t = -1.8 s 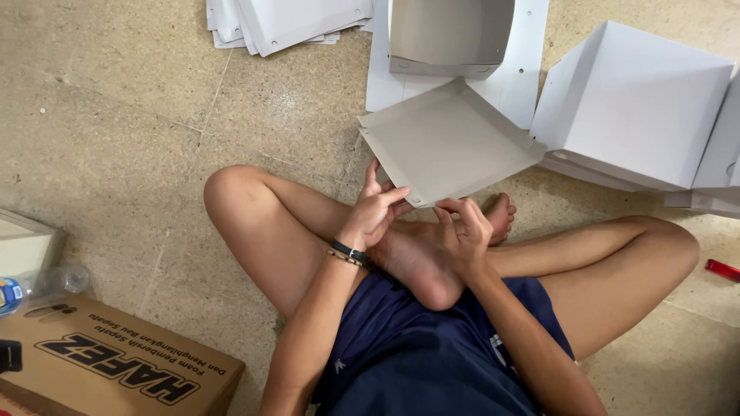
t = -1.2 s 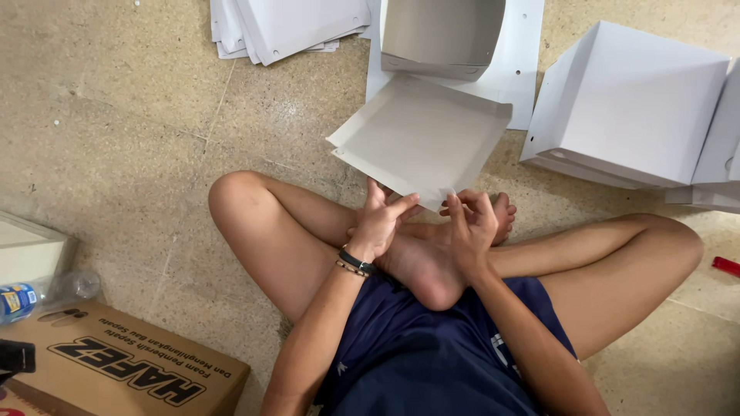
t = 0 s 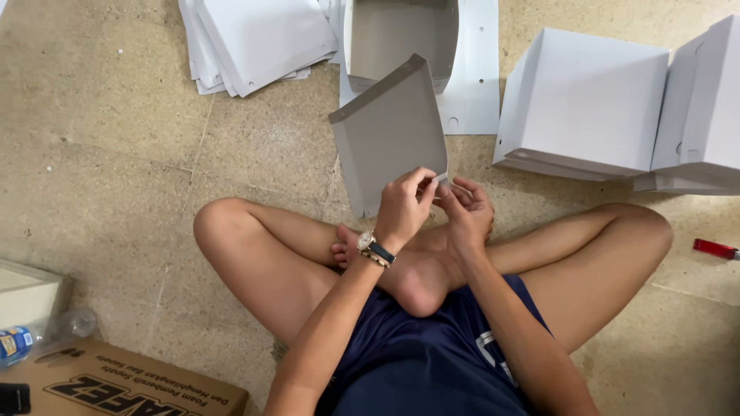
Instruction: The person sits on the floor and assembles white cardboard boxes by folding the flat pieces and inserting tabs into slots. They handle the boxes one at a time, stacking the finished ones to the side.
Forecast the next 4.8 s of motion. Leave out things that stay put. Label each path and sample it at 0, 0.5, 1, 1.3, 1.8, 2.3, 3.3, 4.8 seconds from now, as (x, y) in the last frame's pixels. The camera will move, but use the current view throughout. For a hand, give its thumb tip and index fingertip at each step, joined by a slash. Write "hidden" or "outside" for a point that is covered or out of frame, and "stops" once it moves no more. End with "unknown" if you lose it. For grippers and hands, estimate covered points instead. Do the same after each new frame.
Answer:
shallow white cardboard lid with grey inside: (388, 134) (385, 133) (390, 135) (391, 135) (385, 138) (386, 138) (375, 147) (392, 154)
left hand: (435, 180)/(435, 178) (435, 185)/(433, 189) (434, 178)/(435, 179) (430, 178)/(433, 176) (436, 186)/(438, 184) (436, 188)/(439, 184) (437, 190)/(443, 173) (420, 213)/(422, 209)
right hand: (443, 188)/(456, 178) (447, 189)/(457, 182) (440, 192)/(455, 182) (442, 192)/(457, 182) (447, 190)/(465, 184) (445, 189)/(463, 184) (454, 203)/(462, 171) (450, 187)/(447, 187)

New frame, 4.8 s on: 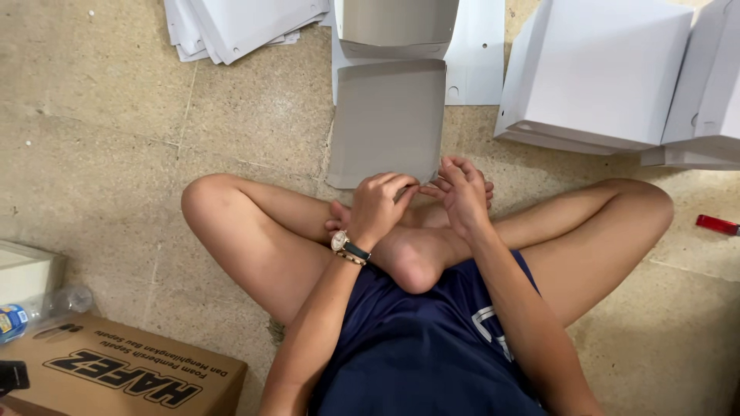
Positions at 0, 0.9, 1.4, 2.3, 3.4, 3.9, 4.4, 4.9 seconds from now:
shallow white cardboard lid with grey inside: (387, 125) (383, 124) (377, 121) (377, 122) (382, 122) (377, 125) (375, 117) (373, 117)
left hand: (416, 188)/(418, 184) (417, 180)/(415, 175) (421, 179)/(420, 177) (425, 175)/(426, 172) (427, 180)/(422, 167) (426, 176)/(423, 163) stops
right hand: (448, 161)/(445, 160) (432, 170)/(430, 175) (428, 171)/(426, 176) (428, 170)/(424, 174) (438, 167)/(435, 171) stops

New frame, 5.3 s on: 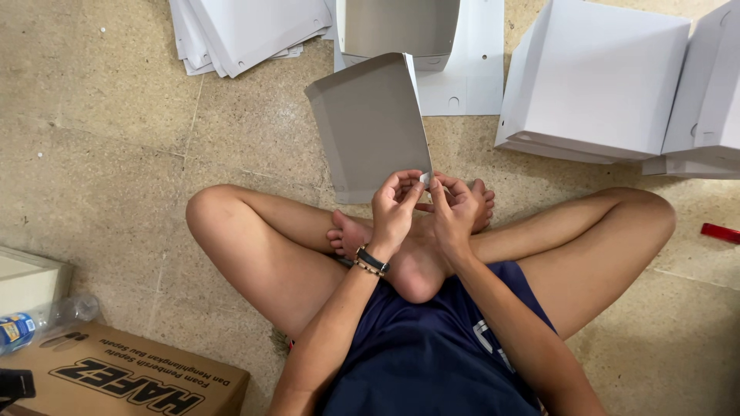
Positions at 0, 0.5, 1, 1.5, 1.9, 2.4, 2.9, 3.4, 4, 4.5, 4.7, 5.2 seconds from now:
shallow white cardboard lid with grey inside: (370, 128) (369, 128) (367, 128) (362, 129) (372, 134) (369, 138) (366, 138) (363, 140) (359, 141) (394, 118) (407, 108) (383, 114)
left hand: (423, 181)/(423, 170) (421, 183)/(416, 174) (422, 182)/(421, 173) (425, 185)/(421, 176) (418, 183)/(423, 173) (417, 182)/(413, 175) (419, 183)/(408, 183) (414, 185)/(404, 186) (418, 186)/(412, 180) (360, 160)/(361, 157) (318, 164)/(315, 150) (361, 177)/(344, 159)
right hand: (433, 178)/(436, 178) (433, 180)/(433, 178) (432, 182)/(435, 180) (427, 184)/(428, 182) (430, 182)/(425, 181) (419, 189)/(435, 187) (420, 190)/(429, 184) (418, 192)/(424, 182) (420, 194)/(423, 188) (447, 177)/(452, 174) (470, 167)/(473, 164) (450, 170)/(472, 146)

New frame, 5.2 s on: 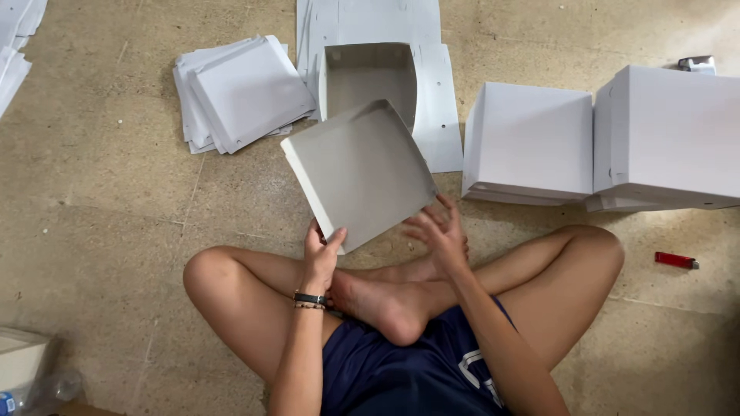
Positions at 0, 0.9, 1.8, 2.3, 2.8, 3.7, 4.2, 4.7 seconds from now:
shallow white cardboard lid with grey inside: (361, 174) (364, 195) (361, 198) (360, 192) stops
left hand: (345, 229)/(330, 214) (407, 287)/(408, 278) (402, 245)/(401, 244) (398, 235)/(397, 231) (392, 229)/(393, 228) (398, 225)/(398, 224) stops
right hand: (421, 217)/(439, 196) (421, 232)/(413, 225) (413, 239)/(414, 223) (412, 224)/(415, 224) (409, 228)/(410, 211) (412, 226)/(427, 205) (418, 217)/(418, 210) (404, 225)/(413, 220)

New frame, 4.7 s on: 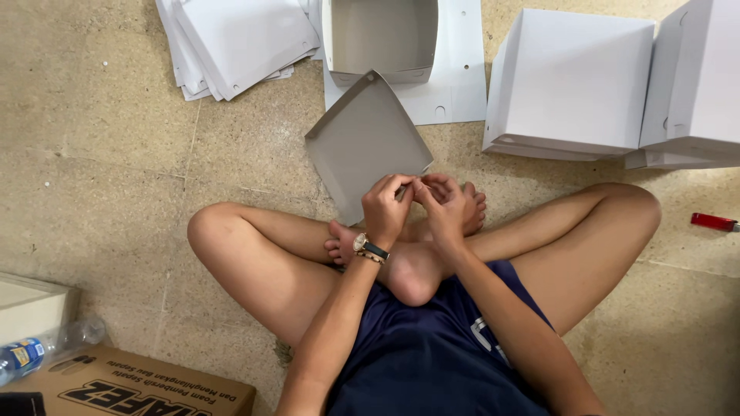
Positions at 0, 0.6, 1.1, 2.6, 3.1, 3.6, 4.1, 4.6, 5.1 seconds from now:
left hand: (415, 180)/(414, 181) (431, 176)/(423, 170) (415, 172)/(415, 172) (415, 178)/(421, 175) (414, 178)/(416, 176) (418, 184)/(423, 181) (421, 177)/(421, 170) (427, 180)/(432, 176) (431, 181)/(433, 179)
right hand: (419, 182)/(429, 176) (432, 176)/(438, 173) (431, 174)/(428, 170) (431, 178)/(429, 174) (432, 179)/(430, 174) (428, 181)/(427, 176) (424, 192)/(424, 171) (438, 177)/(446, 167) (436, 178)/(442, 171)

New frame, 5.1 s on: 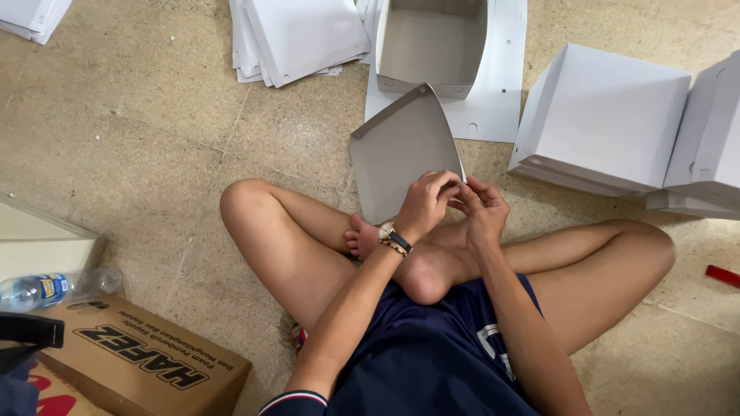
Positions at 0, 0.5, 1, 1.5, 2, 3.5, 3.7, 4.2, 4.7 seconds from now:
shallow white cardboard lid with grey inside: (406, 150) (425, 154) (440, 148) (448, 150) (449, 149) (450, 146) (447, 145) (430, 147) (426, 153)
left hand: (459, 186)/(461, 185) (399, 190)/(424, 174) (407, 197)/(408, 195) (424, 197)/(421, 198) (430, 199)/(430, 200) (435, 205)/(440, 200) (434, 205)/(437, 201) (422, 210)/(420, 203) (408, 216)/(407, 207)
right hand: (464, 186)/(470, 180) (488, 173)/(491, 175) (497, 162)/(494, 164) (440, 199)/(438, 204) (443, 203)/(453, 204) (442, 203)/(459, 202) (448, 202)/(465, 202) (442, 209)/(449, 194) (416, 215)/(419, 209)

